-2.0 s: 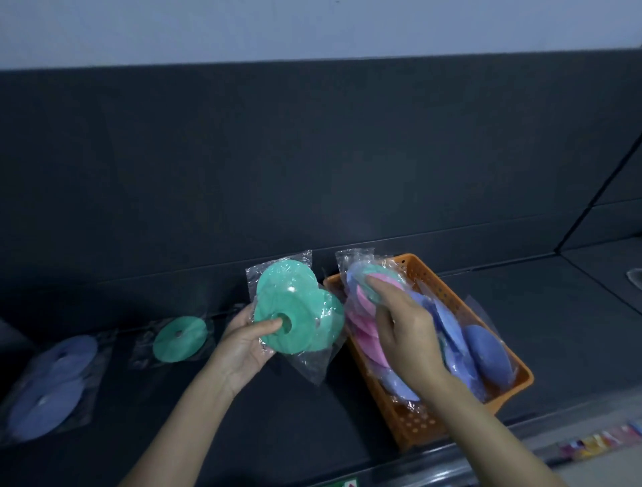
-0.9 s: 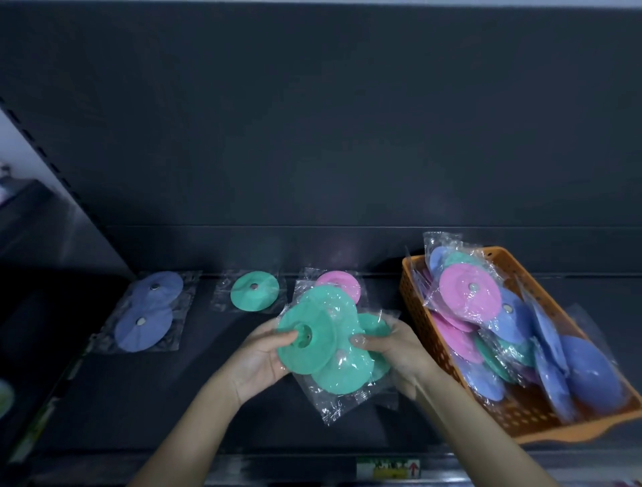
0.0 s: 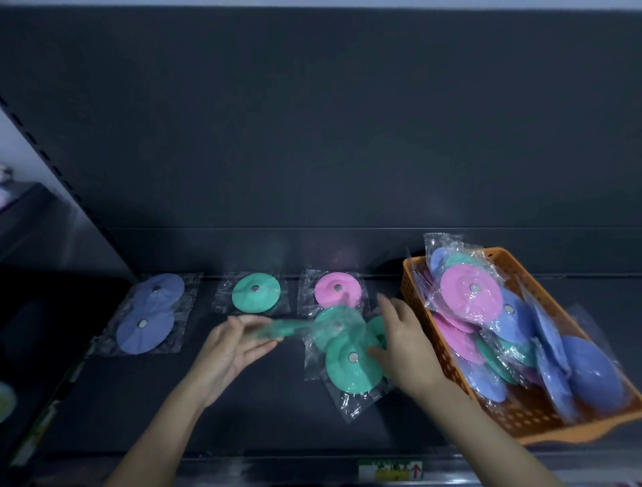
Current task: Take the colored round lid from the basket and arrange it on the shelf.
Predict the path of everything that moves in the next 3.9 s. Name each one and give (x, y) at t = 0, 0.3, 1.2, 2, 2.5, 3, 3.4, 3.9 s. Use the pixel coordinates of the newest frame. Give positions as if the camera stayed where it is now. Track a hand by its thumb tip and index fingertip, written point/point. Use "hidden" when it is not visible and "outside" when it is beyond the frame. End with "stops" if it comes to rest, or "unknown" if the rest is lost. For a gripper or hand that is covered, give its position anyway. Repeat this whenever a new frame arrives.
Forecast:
green round lid in clear bag: (281, 328) (278, 353) (282, 321) (298, 321) (238, 316) (233, 316) (238, 310) (235, 310)
green round lid in clear bag: (338, 328) (338, 328) (338, 328) (336, 326) (335, 324) (327, 313) (298, 320) (213, 366)
green round lid in clear bag: (354, 362) (354, 365) (328, 361) (316, 359) (261, 341) (250, 348) (253, 339) (248, 337)
left hand: (247, 313)/(271, 323) (275, 355)/(265, 318) (273, 341)/(275, 313) (302, 343)/(300, 321) (236, 329)/(236, 316) (230, 328)/(229, 314) (231, 313)/(225, 306) (217, 316)/(211, 304)
right hand: (370, 346)/(380, 298) (357, 359)/(381, 354) (334, 340)/(328, 340) (315, 330)/(318, 311) (339, 329)/(354, 319) (345, 307)/(347, 297) (332, 306)/(327, 300) (245, 340)/(241, 326)

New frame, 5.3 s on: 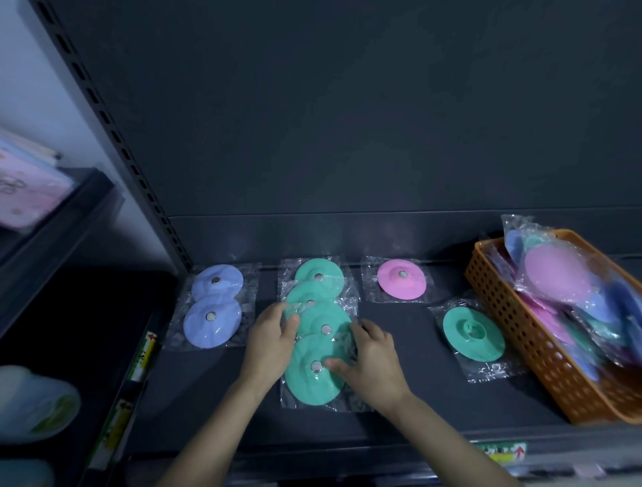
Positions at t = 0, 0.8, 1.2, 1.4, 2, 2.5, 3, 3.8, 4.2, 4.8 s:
green round lid in clear bag: (473, 333) (441, 323) (345, 376) (335, 395) (331, 391) stops
pink round lid in clear bag: (557, 272) (557, 272) (557, 272) (557, 272) (557, 272) (557, 272) (557, 272) (557, 272) (600, 265) (535, 273)
left hand: (293, 316)/(296, 307) (323, 326)/(319, 304) (334, 359)/(333, 331) (309, 380)/(311, 363) (321, 392)/(303, 330) (319, 358)/(308, 318) (412, 319)/(410, 290) (590, 307)/(575, 249) (604, 269)/(606, 244) (540, 264)/(534, 255)
right hand: (320, 358)/(346, 320) (457, 347)/(437, 312) (360, 364)/(356, 347) (357, 370)/(353, 354) (344, 377)/(340, 339) (343, 375)/(339, 343) (504, 320)/(498, 306) (628, 332)/(624, 301) outside (590, 316)/(581, 287)

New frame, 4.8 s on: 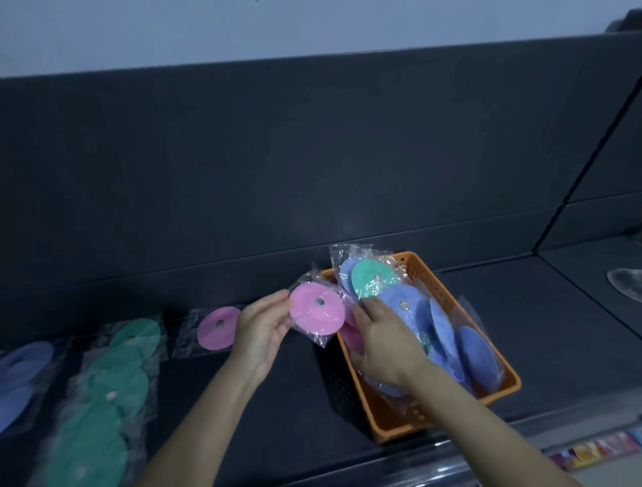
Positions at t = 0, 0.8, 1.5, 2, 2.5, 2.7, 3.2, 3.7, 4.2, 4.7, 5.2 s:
pink round lid in clear bag: (317, 306) (279, 323) (250, 372) (240, 365) (237, 365) (237, 363) (229, 359) (225, 347) (209, 335) (214, 342) (218, 349)
pink round lid in clear bag: (353, 337) (369, 317) (308, 345) (260, 390) (253, 400) (251, 400) (241, 392) (242, 376) (217, 366) (214, 369) (216, 374)
pink round lid in clear bag: (364, 316) (361, 310) (298, 338) (271, 361) (270, 369) (275, 375) (282, 402) (266, 405) (232, 403) (225, 406) (220, 415)
left hand: (291, 303)/(293, 293) (249, 324)/(251, 315) (216, 347)/(228, 344) (229, 388)/(233, 370) (233, 396)/(232, 374) (228, 392)/(226, 370) (221, 386)/(221, 370) (217, 366)/(220, 358) (189, 362)/(198, 352) (201, 378)/(197, 349) (191, 365)/(183, 358)
right hand: (349, 344)/(355, 314) (378, 304)/(373, 291) (298, 371)/(308, 363) (256, 389)/(260, 363) (255, 376)/(280, 345) (255, 380)/(278, 328) (280, 353)/(289, 363) (280, 358)/(277, 370) (250, 362)/(249, 370) (246, 362)/(251, 359) (248, 378)/(247, 363)

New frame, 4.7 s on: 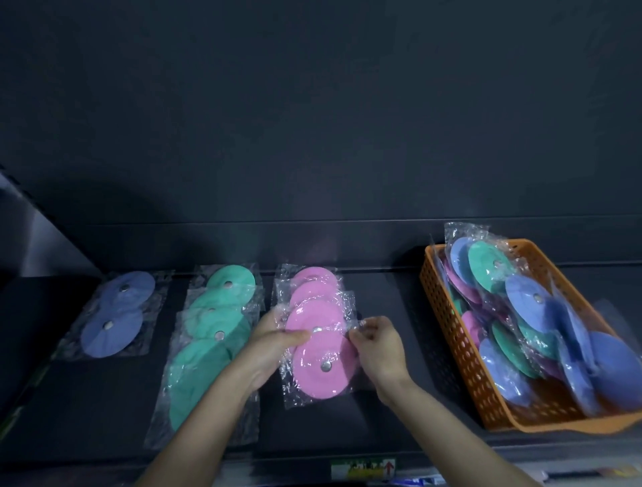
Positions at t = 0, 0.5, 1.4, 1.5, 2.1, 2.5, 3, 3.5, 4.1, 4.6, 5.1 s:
pink round lid in clear bag: (325, 365) (319, 372) (311, 378) stops
blue round lid in clear bag: (534, 302) (534, 302) (534, 302) (534, 302) (534, 302) (534, 302) (534, 302) (534, 302) (544, 299) (523, 290) (444, 267)
blue round lid in clear bag: (576, 332) (576, 332) (576, 332) (576, 332) (576, 332) (576, 332) (576, 332) (576, 332) (573, 328) (560, 307) (486, 264)
blue round lid in clear bag: (577, 378) (577, 378) (577, 378) (577, 378) (577, 378) (577, 378) (577, 378) (577, 378) (587, 377) (587, 379) (592, 346)
blue round lid in clear bag: (616, 370) (616, 370) (616, 370) (616, 370) (616, 370) (616, 370) (616, 370) hidden hidden (598, 376) (594, 347)
left hand: (312, 337)/(305, 307) (295, 321)/(284, 312) (256, 352)/(243, 317) (244, 364)/(231, 325) (223, 360)/(185, 323) (222, 380)/(194, 331) (334, 347)/(318, 295) (539, 344)/(525, 301) (596, 311)/(522, 269) (546, 285)/(524, 289) (452, 259)/(447, 264)
right hand: (352, 328)/(358, 326) (353, 343)/(352, 329) (309, 385)/(309, 325) (308, 394)/(306, 331) (287, 391)/(295, 337) (282, 372)/(299, 352) (382, 339)/(385, 318) (590, 340)/(591, 318) (615, 352)/(591, 320) (602, 344)/(600, 312) (569, 356)/(586, 303)

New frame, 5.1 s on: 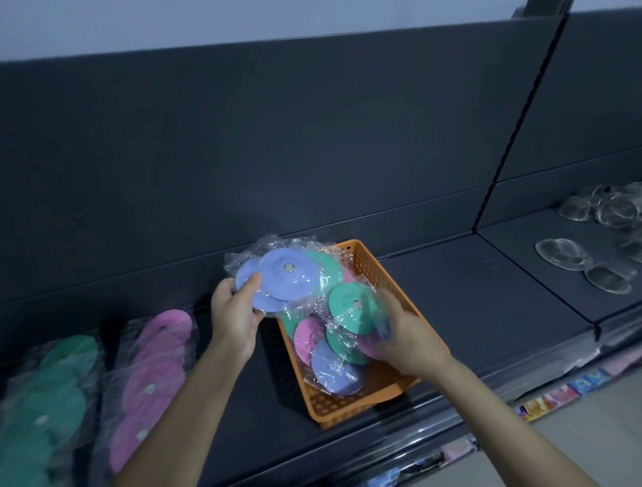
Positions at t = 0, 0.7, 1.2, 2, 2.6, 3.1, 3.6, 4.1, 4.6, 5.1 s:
blue round lid in clear bag: (263, 284) (209, 312) (144, 354) (177, 357) (222, 328) (190, 339) (150, 335) (184, 328) (203, 318) (211, 317)
blue round lid in clear bag: (288, 273) (234, 299) (170, 341) (206, 349) (244, 339) (224, 348) (200, 337) (234, 330) (229, 343) (233, 348)
blue round lid in clear bag: (382, 321) (303, 301) (215, 350) (264, 341) (252, 353) (238, 365) (204, 352) (230, 356) (240, 374) (248, 372)
blue round lid in clear bag: (373, 325) (319, 288) (223, 344) (272, 351) (272, 361) (258, 360) (264, 372) stops
left hand: (257, 276)/(253, 282) (202, 304)/(194, 309) (138, 350)/(130, 350) (176, 361)/(166, 353) (228, 338)/(220, 335) (211, 362)/(203, 344) (173, 352)/(163, 337) (198, 338)/(198, 323) (189, 351)/(188, 344) (203, 345)/(207, 330)
right hand: (362, 337)/(377, 285) (319, 290)/(330, 246) (229, 335)/(239, 307) (275, 336)/(281, 325) (267, 347)/(281, 331) (255, 357)/(266, 337) (262, 341)/(285, 307) (230, 353)/(240, 325) (251, 356)/(247, 340) (263, 344)/(255, 331)

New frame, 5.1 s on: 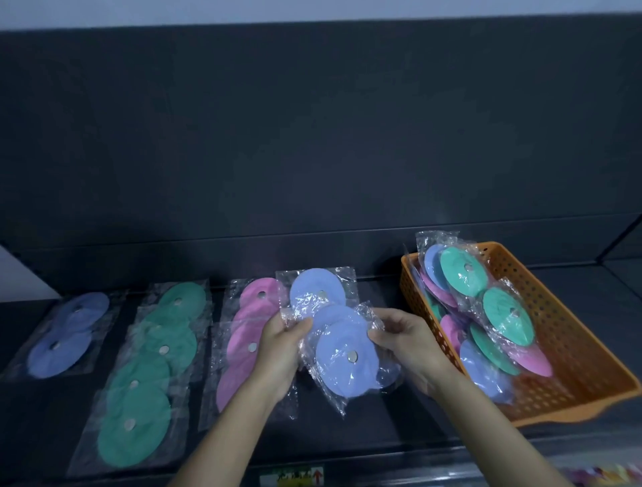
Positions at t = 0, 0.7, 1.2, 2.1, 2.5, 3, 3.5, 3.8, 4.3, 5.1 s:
blue round lid in clear bag: (318, 295) (306, 306) (312, 288) (274, 303) (239, 298) (87, 318) (9, 358) (12, 361) (40, 359) (35, 363)
blue round lid in clear bag: (336, 330) (334, 332) (337, 316) (298, 325) (266, 316) (121, 337) (29, 378) (22, 386) (42, 390) (37, 390)
blue round lid in clear bag: (348, 357) (347, 352) (347, 347) (313, 357) (283, 349) (129, 373) (27, 412) (15, 424) (29, 429) (15, 442)
blue round lid in clear bag: (382, 365) (382, 365) (382, 365) (369, 359) (348, 338) (223, 341) (135, 365) (117, 373) (104, 375) (106, 377)
left hand: (313, 321)/(317, 308) (300, 322)/(313, 317) (319, 330)/(315, 303) (291, 345)/(286, 321) (250, 342)/(249, 318) (98, 363)/(102, 339) outside/(21, 376) outside/(1, 381) outside (60, 388)/(20, 351)
right hand: (368, 335)/(362, 319) (385, 348)/(382, 330) (369, 320)/(367, 325) (364, 356)/(379, 327) (345, 331)/(358, 296) (243, 322)/(248, 312) (171, 340)/(173, 337) (153, 348)/(152, 346) (136, 349)/(142, 335) (141, 352)/(142, 340)

